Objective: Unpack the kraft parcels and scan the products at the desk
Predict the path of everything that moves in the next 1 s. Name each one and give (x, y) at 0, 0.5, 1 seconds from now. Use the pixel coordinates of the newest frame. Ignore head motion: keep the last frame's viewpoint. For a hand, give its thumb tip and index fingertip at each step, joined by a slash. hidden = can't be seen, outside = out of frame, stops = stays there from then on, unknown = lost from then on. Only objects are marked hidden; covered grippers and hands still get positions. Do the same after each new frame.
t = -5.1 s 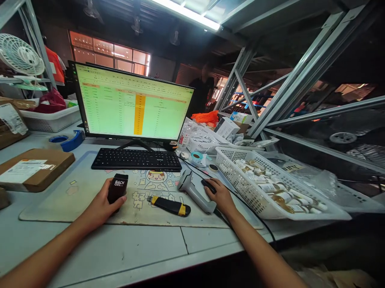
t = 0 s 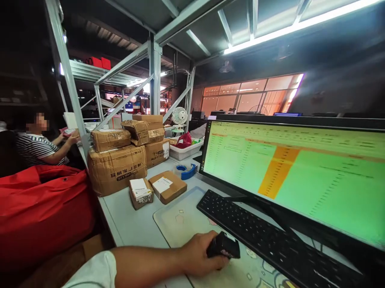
small black product box: (223, 246) (223, 248) (223, 256)

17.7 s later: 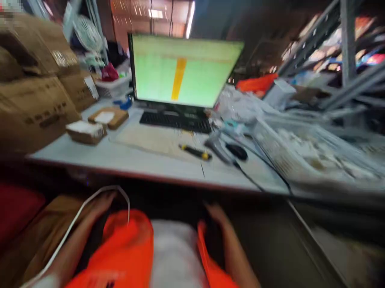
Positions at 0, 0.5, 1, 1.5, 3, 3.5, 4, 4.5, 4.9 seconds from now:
small taped kraft parcel with white label: (86, 132) (86, 132) (86, 132) (95, 134) (136, 148) (153, 146) (165, 140) (165, 140) (165, 144)
gray barcode scanner: (219, 148) (219, 148) (219, 148) (218, 150) (194, 147) (219, 147) (220, 149) stops

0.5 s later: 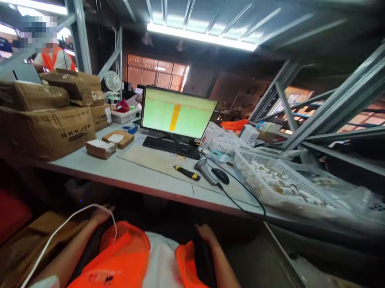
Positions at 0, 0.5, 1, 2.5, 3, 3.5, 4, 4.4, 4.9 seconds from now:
small taped kraft parcel with white label: (100, 149) (100, 149) (106, 148) (139, 162) (154, 161) (163, 158) (163, 158) (163, 161) (164, 166)
gray barcode scanner: (206, 171) (206, 171) (204, 170) (185, 165) (205, 169) (206, 170) stops
left hand: (114, 207)/(112, 214) (86, 167)/(84, 169) (105, 145)/(98, 142) (140, 175)/(126, 152) (148, 166)/(137, 147) (150, 170)/(146, 157) (155, 149)/(153, 149) (155, 160)/(157, 154) (159, 165)/(159, 152)

